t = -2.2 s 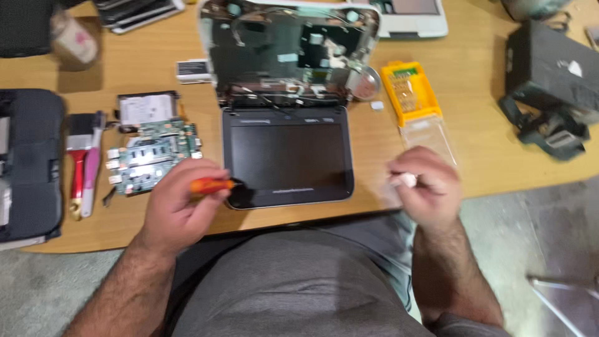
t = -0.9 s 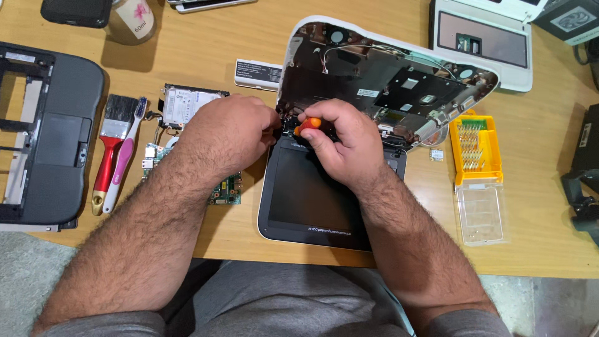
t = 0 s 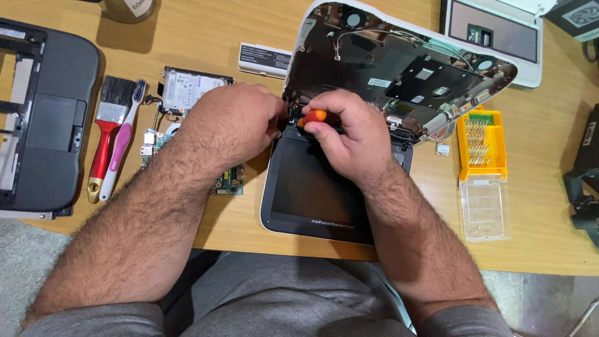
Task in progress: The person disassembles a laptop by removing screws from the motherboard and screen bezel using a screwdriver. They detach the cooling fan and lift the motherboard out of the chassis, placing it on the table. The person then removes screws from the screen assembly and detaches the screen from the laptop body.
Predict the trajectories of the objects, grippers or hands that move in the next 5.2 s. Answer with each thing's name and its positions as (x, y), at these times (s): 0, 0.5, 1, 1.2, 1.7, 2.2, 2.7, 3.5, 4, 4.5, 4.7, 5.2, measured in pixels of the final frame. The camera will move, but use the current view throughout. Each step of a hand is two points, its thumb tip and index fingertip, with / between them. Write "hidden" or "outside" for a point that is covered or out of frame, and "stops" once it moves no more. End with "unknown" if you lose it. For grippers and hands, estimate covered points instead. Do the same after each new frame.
red and orange screwdriver: (313, 118) (307, 114) (302, 123) (302, 116) (304, 116) (310, 113) (306, 112) (306, 120) (304, 116) (309, 117) stops
left hand: (275, 132)/(273, 125) (295, 123)/(295, 115) (305, 125)/(319, 105) (306, 123)/(316, 93) (315, 127)/(305, 110) (309, 124)/(318, 95) (309, 127)/(317, 103) (308, 127)/(319, 99) (303, 121)/(323, 86) (307, 125)/(322, 94) (305, 122)/(317, 96) (307, 124)/(311, 107)
right hand: (303, 122)/(312, 103) (301, 118)/(304, 98) (307, 114)/(293, 105) (312, 111)/(296, 104) (308, 113)/(305, 100) (313, 118)/(306, 99) (317, 113)/(309, 101) (311, 119)/(304, 107) (316, 118)/(305, 108) (313, 114)/(306, 99) (318, 113)/(303, 105) (313, 115)/(306, 104)

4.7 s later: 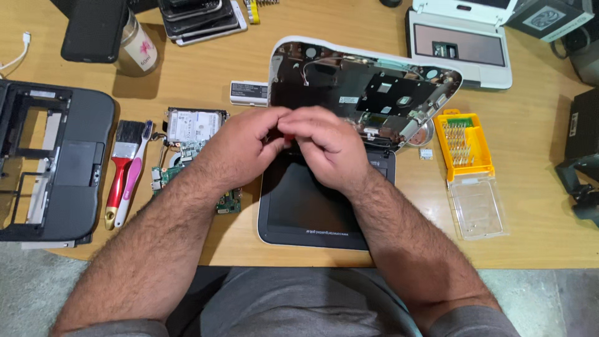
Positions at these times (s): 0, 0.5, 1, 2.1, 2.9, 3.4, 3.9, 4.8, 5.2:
red and orange screwdriver: (288, 137) (288, 137) (292, 132) (274, 119) (282, 124) (280, 126) (266, 115) (267, 116) (281, 126)
left hand: (287, 141)/(294, 118) (288, 143)/(290, 127) (289, 139)/(291, 125) (279, 130)/(283, 108) (286, 134)/(291, 116) (285, 136)/(289, 117) (272, 127)/(276, 107) (272, 128)/(275, 109) (284, 139)/(287, 123)
right hand: (294, 131)/(279, 126) (290, 134)/(282, 125) (286, 140)/(286, 119) (320, 119)/(305, 110) (311, 122)/(299, 115) (300, 131)/(293, 125) (290, 153)/(295, 147) (293, 145)/(297, 143) (303, 128)/(295, 116)

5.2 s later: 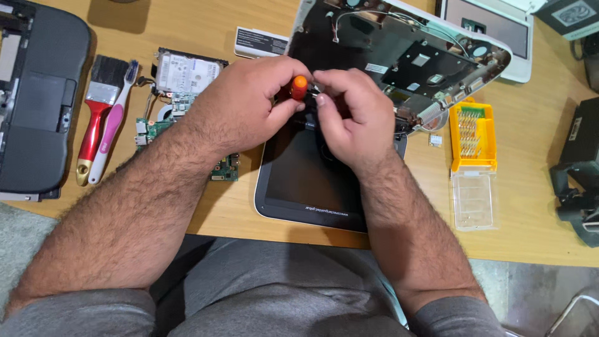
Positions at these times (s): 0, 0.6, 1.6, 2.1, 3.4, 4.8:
red and orange screwdriver: (299, 89) (299, 89) (285, 64) (284, 68) (349, 167) (477, 139)
thin grey antenna wire: hidden hidden (305, 98) (342, 139) (355, 137) (355, 137)
left hand: (300, 104)/(306, 86) (299, 103)/(306, 84) (293, 77)/(298, 44) (289, 74)/(283, 47) (325, 160)/(345, 146) (333, 140)/(335, 115)
right hand: (324, 94)/(318, 78) (321, 95)/(312, 76) (304, 108)/(307, 106) (388, 103)/(384, 98) (453, 245)/(459, 230) (470, 122)/(465, 131)

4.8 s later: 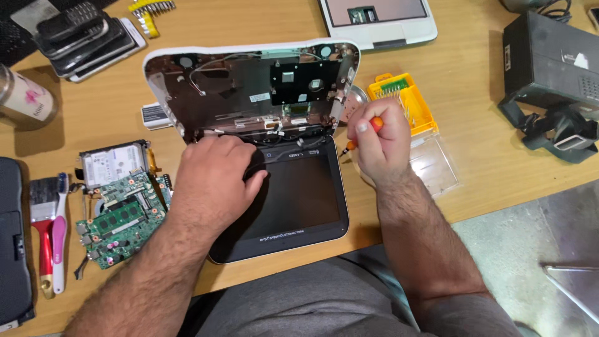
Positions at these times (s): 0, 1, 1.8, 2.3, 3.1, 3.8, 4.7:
red and orange screwdriver: (363, 134) (366, 172) (361, 197) stops
left hand: (261, 174)/(253, 152) (233, 179)/(227, 173) (285, 242)/(289, 233) (290, 249)/(284, 230) (304, 241)/(287, 224) (300, 251)/(286, 223) (269, 241)/(248, 227)
right hand: (360, 116)/(361, 126) (358, 161)/(362, 154) (319, 249)/(314, 229) (314, 249)/(310, 224) (319, 249)/(314, 228) (318, 244)/(319, 226) (319, 245)/(323, 228)

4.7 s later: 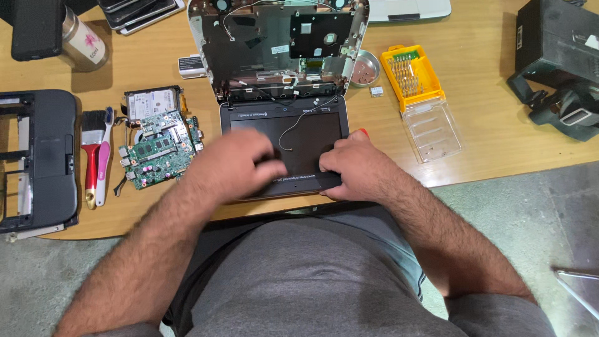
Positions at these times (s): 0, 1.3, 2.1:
left hand: (281, 172)/(264, 163) (232, 123)/(232, 100) (252, 112)/(256, 109)

